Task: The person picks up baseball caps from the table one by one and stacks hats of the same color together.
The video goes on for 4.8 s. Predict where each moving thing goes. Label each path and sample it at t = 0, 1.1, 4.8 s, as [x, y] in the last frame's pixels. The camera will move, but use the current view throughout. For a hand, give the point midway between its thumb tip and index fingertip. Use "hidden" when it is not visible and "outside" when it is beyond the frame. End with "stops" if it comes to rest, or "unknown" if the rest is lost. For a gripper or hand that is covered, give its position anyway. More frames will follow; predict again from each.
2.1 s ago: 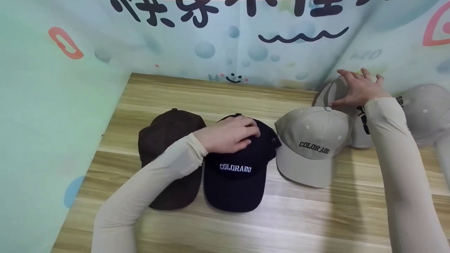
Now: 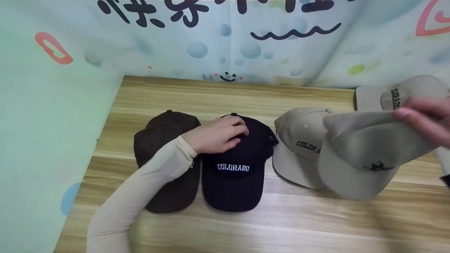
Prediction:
gray cap with black monogram: hidden [311, 159] [313, 125]

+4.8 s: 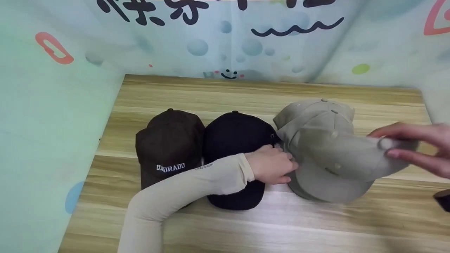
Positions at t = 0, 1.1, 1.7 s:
left hand: [289, 170] [295, 186] [289, 187]

